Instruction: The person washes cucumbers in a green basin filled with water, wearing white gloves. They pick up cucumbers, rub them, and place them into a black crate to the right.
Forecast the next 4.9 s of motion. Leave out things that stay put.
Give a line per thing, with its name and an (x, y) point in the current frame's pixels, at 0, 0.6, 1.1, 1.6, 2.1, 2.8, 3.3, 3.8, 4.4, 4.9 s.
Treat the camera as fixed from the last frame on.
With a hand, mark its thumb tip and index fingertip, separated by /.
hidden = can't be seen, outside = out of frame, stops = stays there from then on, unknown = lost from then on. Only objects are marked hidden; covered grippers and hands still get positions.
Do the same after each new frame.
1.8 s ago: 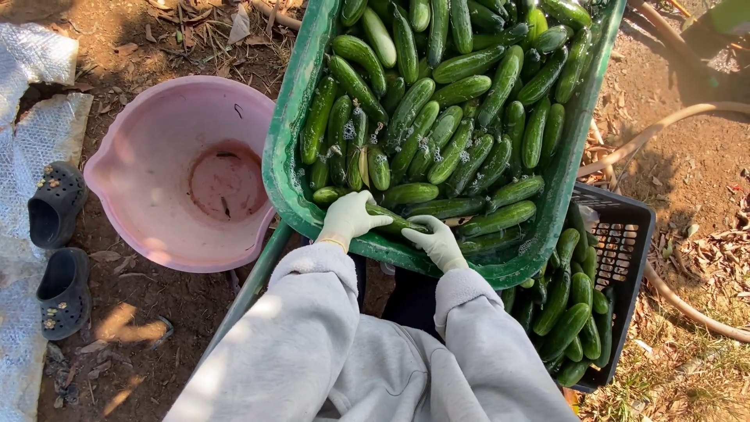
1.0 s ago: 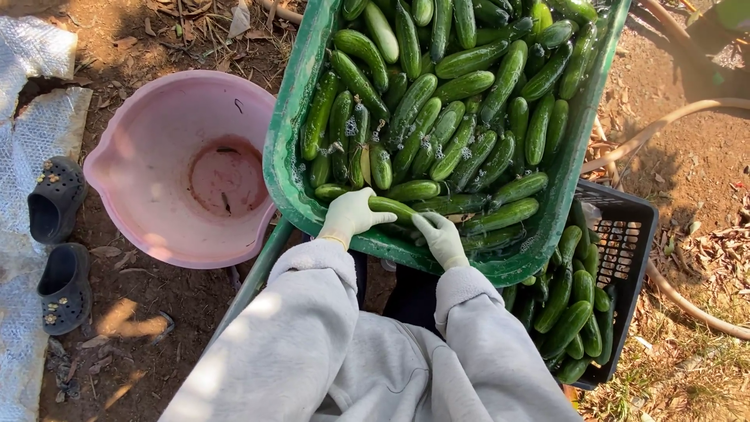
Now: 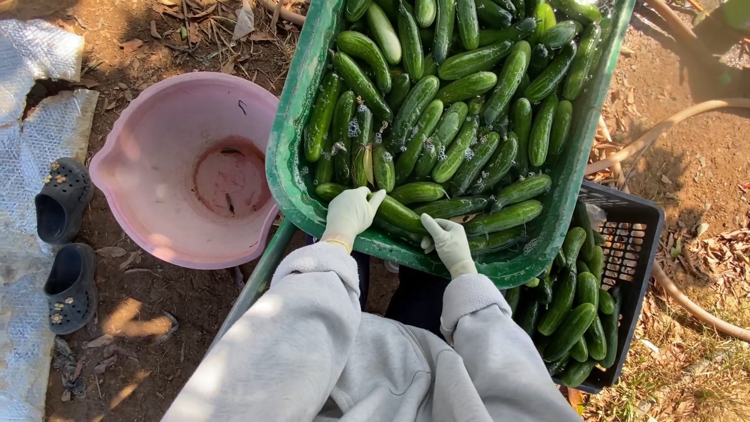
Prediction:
green cucumber: (398, 215) (592, 282) (585, 262) hidden hidden hidden hidden hidden hidden hidden
green cucumber: (335, 192) (335, 192) (335, 192) (396, 214) (392, 212) (395, 218) (393, 215) (404, 206) (398, 216) (405, 217)
left hand: (384, 191)/(369, 198) (361, 205)/(354, 188) (350, 198)/(351, 187) (396, 222)/(393, 203) (392, 223)/(379, 206) (392, 232)/(388, 205) (397, 219)/(382, 202) (401, 216)/(381, 214) (398, 207)/(376, 209) (402, 218)/(386, 211)
right hand: (421, 218)/(421, 228) (597, 310)/(581, 309) (585, 297)/(606, 299) (407, 237)/(425, 201) (409, 213)/(417, 210) (413, 209)/(416, 210) (393, 233)/(398, 219) (406, 216)/(420, 198) (404, 223)/(407, 209) (425, 209)/(421, 236)

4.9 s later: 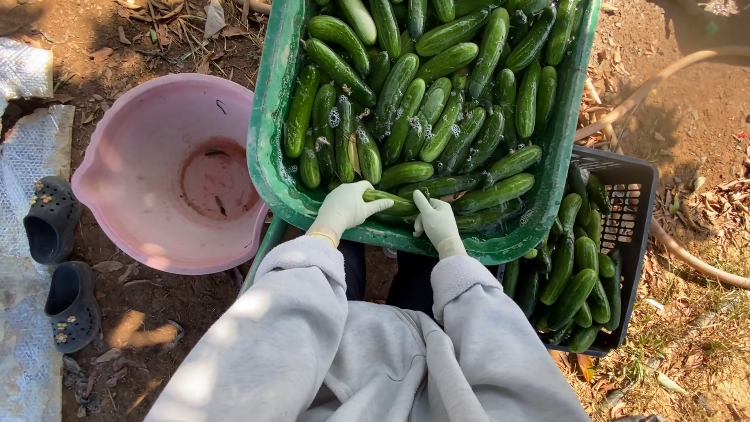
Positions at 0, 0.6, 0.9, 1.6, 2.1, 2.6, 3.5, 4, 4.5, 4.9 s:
left hand: (392, 205)/(375, 199) (393, 204)/(373, 205) (390, 197)/(379, 185) (392, 213)/(376, 195) (384, 200)/(363, 201) (387, 207)/(375, 188) (374, 196)/(374, 177) (378, 209)/(383, 178) (382, 214)/(385, 191) (348, 188)/(360, 165)
right hand: (415, 193)/(414, 221) (396, 212)/(409, 174) (393, 213)/(404, 194) (400, 204)/(400, 200) (389, 214)/(397, 175) (408, 196)/(408, 196) (409, 204)/(414, 191) (408, 193)/(411, 209) (407, 202)/(414, 192) (398, 204)/(404, 195)

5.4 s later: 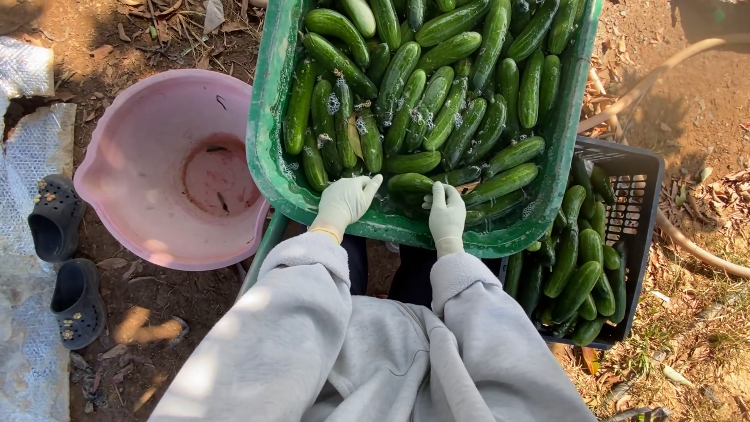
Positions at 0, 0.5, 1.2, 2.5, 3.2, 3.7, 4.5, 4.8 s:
green cucumber: (410, 184) (395, 193) (381, 196) (392, 194) (386, 197) (390, 199) (396, 206) (394, 204)
left hand: (380, 178)/(370, 196) (387, 210)/(389, 183) (394, 197)/(373, 192) (390, 208)/(383, 187) (400, 203)/(376, 197) (392, 190)/(366, 200) (397, 195)/(381, 194) (399, 214)/(385, 198)
right hand: (437, 184)/(430, 187) (424, 186)/(415, 194) (397, 198)/(409, 179) (409, 187)/(413, 196) (396, 195)/(405, 192) (400, 213)/(400, 189) (416, 189)/(413, 204) (408, 190)/(408, 195)

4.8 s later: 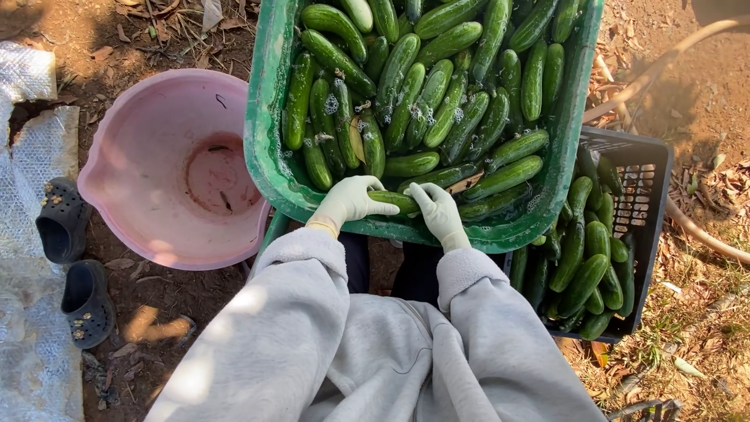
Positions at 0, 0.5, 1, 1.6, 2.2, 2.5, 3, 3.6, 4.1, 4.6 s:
green cucumber: (394, 202) (399, 195) (626, 224) (591, 211) hidden hidden hidden hidden hidden hidden
dark green cucumber: (443, 178) (443, 178) (443, 178) (443, 178) (443, 178) (407, 186) (360, 179) (363, 176) stops
left hand: (399, 212)/(385, 196) (385, 179)/(375, 183) (370, 172)/(358, 155) (372, 174)/(359, 158) (372, 173)/(360, 160) (377, 180)/(367, 163) (391, 199)/(378, 181) (384, 189)/(369, 177) (385, 203)/(375, 180) (385, 193)/(362, 167)
right hand: (408, 186)/(408, 192) (405, 195)/(416, 202) (638, 250)/(596, 247) (603, 220)/(615, 213) (444, 205)/(445, 167) (431, 203)/(441, 174) (395, 195)/(401, 170) (399, 204)/(398, 163) (389, 202)/(398, 180) (393, 183)/(408, 192)

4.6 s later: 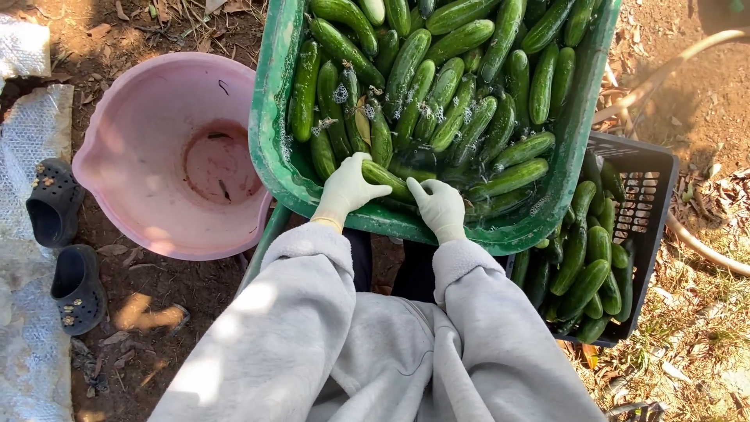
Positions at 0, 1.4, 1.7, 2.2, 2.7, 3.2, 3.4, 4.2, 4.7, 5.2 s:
dark green cucumber: (389, 181) (397, 171) (394, 173) (401, 180) (409, 166) (399, 179) (398, 183) stops
left hand: (393, 191)/(370, 164) (390, 187)/(368, 158) (385, 192)/(381, 145) (389, 168)/(364, 183) (389, 193)/(389, 129) (385, 192)/(391, 155) (384, 196)/(386, 163) (392, 204)/(387, 170) (399, 195)/(383, 172) (397, 203)/(383, 172)
right hand: (401, 182)/(415, 191) (421, 176)/(418, 198) (406, 197)/(412, 206) (413, 189)/(419, 172) (420, 176)/(420, 208) (400, 213)/(408, 206) (405, 207)/(410, 202) (431, 173)/(420, 191) (418, 182)/(417, 189) (422, 181)/(424, 189)

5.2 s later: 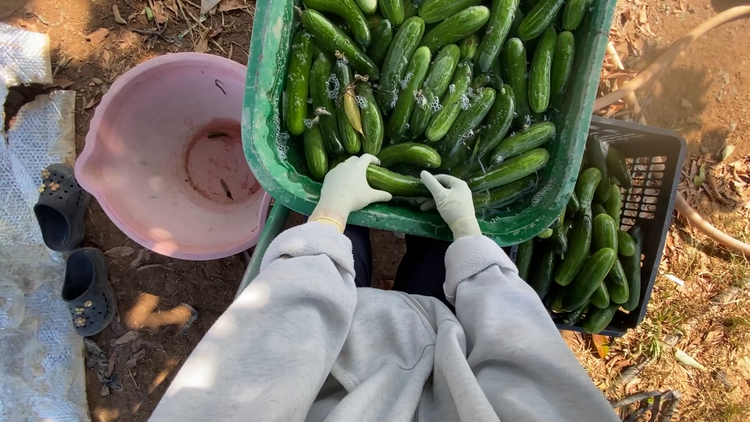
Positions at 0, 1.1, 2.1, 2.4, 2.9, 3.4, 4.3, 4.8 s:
left hand: (393, 198)/(379, 167) (359, 162)/(367, 156) (388, 196)/(384, 171) (389, 167)/(371, 157) (376, 154)/(360, 160) (389, 193)/(382, 157) (391, 192)/(396, 151) (400, 187)/(382, 173)
right hand: (419, 174)/(422, 182) (408, 187)/(420, 174) (442, 169)/(435, 175) (418, 182)/(425, 171) (412, 185)/(422, 185) (427, 175)/(426, 189) (421, 178)/(428, 206) (420, 189)/(435, 154)

